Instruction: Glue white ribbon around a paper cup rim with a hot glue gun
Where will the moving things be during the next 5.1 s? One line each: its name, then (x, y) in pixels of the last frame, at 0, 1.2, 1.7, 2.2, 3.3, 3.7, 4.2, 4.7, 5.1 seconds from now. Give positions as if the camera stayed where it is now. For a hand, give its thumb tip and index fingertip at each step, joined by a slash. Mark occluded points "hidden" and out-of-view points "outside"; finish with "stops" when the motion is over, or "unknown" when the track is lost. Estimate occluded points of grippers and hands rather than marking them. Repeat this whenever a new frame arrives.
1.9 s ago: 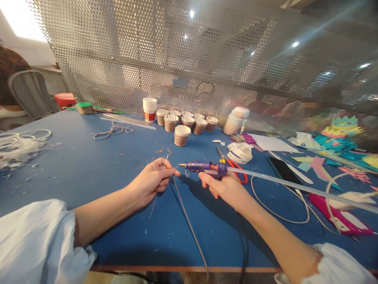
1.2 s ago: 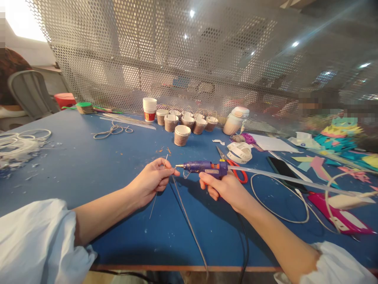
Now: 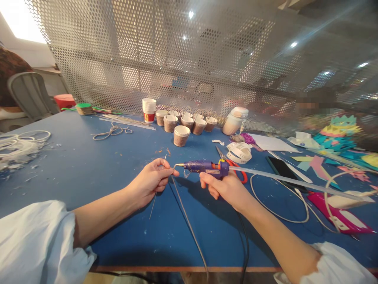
purple hot glue gun: (208, 168) (210, 159) stops
long grey-white ribbon: (189, 223) (191, 230) (196, 226) (202, 227) stops
thin metal wire stick: (158, 186) (159, 187) (157, 185) (157, 183) (165, 190) (165, 193) stops
left hand: (177, 169)/(167, 167) (178, 167)/(168, 166) (178, 167)/(171, 167) (167, 162)/(166, 164) (188, 168)/(180, 172) (191, 168)/(181, 172) (190, 170)/(185, 164) stops
right hand: (199, 172)/(204, 186) (204, 187)/(208, 188) (177, 172)/(179, 172) (187, 166)/(188, 163) (189, 160)/(191, 164) stops

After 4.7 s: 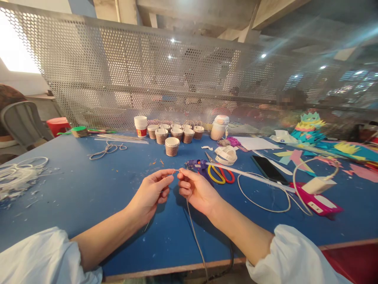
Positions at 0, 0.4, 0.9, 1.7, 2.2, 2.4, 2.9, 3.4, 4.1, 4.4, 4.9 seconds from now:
long grey-white ribbon: (193, 225) (193, 225) (197, 224) (203, 227) (203, 227) (202, 227) stops
thin metal wire stick: (158, 200) (158, 200) (160, 179) hidden hidden hidden hidden (159, 195) (159, 194) (159, 194) (162, 187)
left hand: (178, 176)/(175, 172) (178, 176)/(175, 172) (176, 176)/(176, 173) (175, 179)/(179, 179) (176, 182)/(178, 181) (177, 184)/(180, 184) (179, 182)/(178, 181) (177, 177)/(174, 178) (176, 176)/(174, 174) stops
right hand: (179, 169)/(182, 172) (179, 169)/(181, 172) (178, 174)/(179, 173) (179, 172)/(178, 174) (179, 173)/(177, 176) (178, 176)/(177, 180) (177, 174)/(176, 177) (176, 172)/(175, 176) (177, 174)/(176, 175) (175, 175)/(173, 175) (177, 175)/(171, 175)

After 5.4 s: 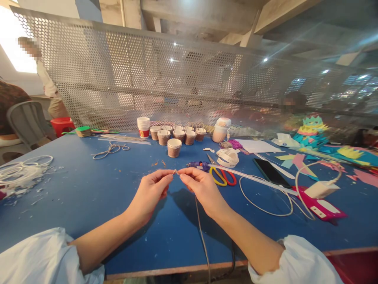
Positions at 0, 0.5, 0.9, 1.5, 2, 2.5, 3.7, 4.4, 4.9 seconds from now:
purple hot glue gun: (200, 166) (200, 166) (200, 166) (201, 169) (204, 168) (199, 173) (200, 177) (200, 176) (202, 180)
long grey-white ribbon: (200, 225) (196, 224) (192, 223) (191, 224) stops
thin metal wire stick: (167, 181) (160, 193) (155, 194) (152, 194) (152, 197) stops
left hand: (176, 174)/(176, 175) (173, 173)/(174, 175) (169, 170)/(171, 173) (166, 169)/(169, 171) (170, 173)/(172, 178) stops
right hand: (180, 174)/(176, 174) (179, 175)/(177, 178) (172, 183)/(174, 189) (202, 178)/(205, 179) (201, 178)/(198, 183) (196, 183)/(199, 192) (196, 185)/(199, 192) (197, 184)/(198, 190) (197, 186)/(196, 191)

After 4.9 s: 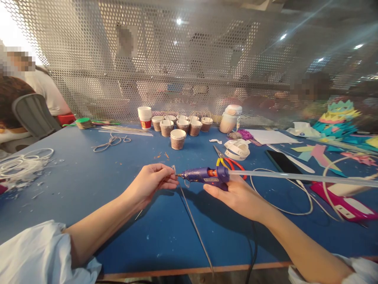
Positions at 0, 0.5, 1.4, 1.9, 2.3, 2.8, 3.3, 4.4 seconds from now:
purple hot glue gun: (209, 176) (209, 172) (212, 174) (224, 154) (207, 160) (202, 161) stops
long grey-white ribbon: (193, 222) (193, 222) (192, 221) (191, 218) (193, 224) (196, 232) (198, 224) (199, 223)
left hand: (173, 169)/(176, 174) (173, 169)/(175, 175) (173, 168)/(175, 174) (176, 167)/(174, 172) (177, 169)/(176, 175) (176, 171)/(178, 177) (174, 170)/(175, 177) (169, 170)/(172, 167)
right hand: (203, 183)/(202, 187) (204, 180)/(202, 184) (210, 184)/(220, 199) (222, 155)/(218, 166) (203, 164)/(205, 166) (185, 192)/(186, 184) (175, 180)/(180, 182) (181, 177)/(184, 183)

